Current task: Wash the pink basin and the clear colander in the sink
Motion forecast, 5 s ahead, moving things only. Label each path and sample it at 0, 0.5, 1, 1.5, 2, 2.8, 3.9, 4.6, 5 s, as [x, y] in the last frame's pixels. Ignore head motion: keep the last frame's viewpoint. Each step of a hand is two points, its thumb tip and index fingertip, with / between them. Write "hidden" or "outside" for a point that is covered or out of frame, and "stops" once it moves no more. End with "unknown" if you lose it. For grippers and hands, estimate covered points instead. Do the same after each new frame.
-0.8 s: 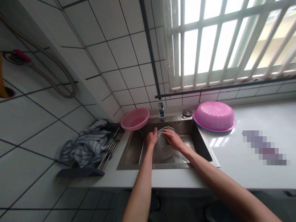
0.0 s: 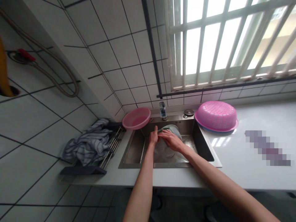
green dishcloth: [165, 131] [164, 131] [168, 129] [168, 127] [171, 127] [169, 129] [169, 127] [167, 131] [174, 126]
left hand: [157, 125]/[161, 135] [157, 125]/[160, 136] [157, 125]/[161, 135] [157, 125]/[161, 135] [158, 125]/[161, 136] [156, 130]/[159, 128] [154, 125]/[161, 134] [155, 125]/[163, 133] [154, 125]/[160, 136]
right hand: [165, 139]/[157, 136] [165, 140]/[157, 136] [168, 138]/[160, 134] [167, 136]/[161, 132] [170, 134]/[163, 131] [170, 135]/[162, 133] [169, 136]/[163, 132] [166, 139]/[158, 139] [174, 132]/[168, 128]

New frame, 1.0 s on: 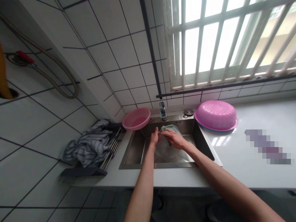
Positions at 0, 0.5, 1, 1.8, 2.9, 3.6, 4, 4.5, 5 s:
green dishcloth: [167, 129] [168, 127] [170, 127] [168, 129] [169, 127] [167, 131] [174, 126] [175, 125] [169, 128]
left hand: [157, 125]/[161, 135] [157, 125]/[161, 135] [158, 125]/[161, 136] [156, 130]/[159, 128] [154, 125]/[161, 135] [155, 125]/[163, 133] [154, 125]/[160, 136] [158, 126]/[160, 136] [157, 130]/[159, 127]
right hand: [168, 138]/[160, 134] [167, 136]/[161, 132] [170, 134]/[163, 131] [170, 135]/[162, 133] [169, 136]/[163, 133] [166, 139]/[158, 139] [174, 131]/[167, 128] [176, 127]/[170, 124] [166, 134]/[163, 131]

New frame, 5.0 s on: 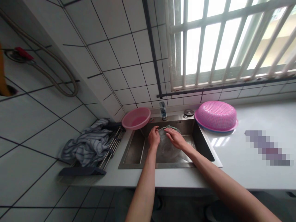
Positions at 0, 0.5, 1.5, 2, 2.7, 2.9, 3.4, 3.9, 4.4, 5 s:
green dishcloth: [169, 128] [174, 126] [169, 129] [168, 128] [168, 132] [173, 127] [170, 128] [172, 127] [172, 127] [175, 126]
left hand: [157, 130]/[159, 126] [156, 126]/[159, 133] [155, 125]/[159, 134] [157, 127]/[158, 134] [158, 127]/[160, 134] [158, 126]/[160, 136] [159, 127]/[160, 137] [155, 131]/[158, 133] [154, 126]/[159, 136] [155, 125]/[161, 135]
right hand: [166, 134]/[163, 131] [172, 128]/[168, 125] [163, 140]/[159, 133] [162, 141]/[159, 135] [160, 144]/[156, 140] [168, 132]/[165, 127] [165, 136]/[160, 133] [167, 134]/[165, 127] [167, 134]/[165, 126] [169, 131]/[167, 125]

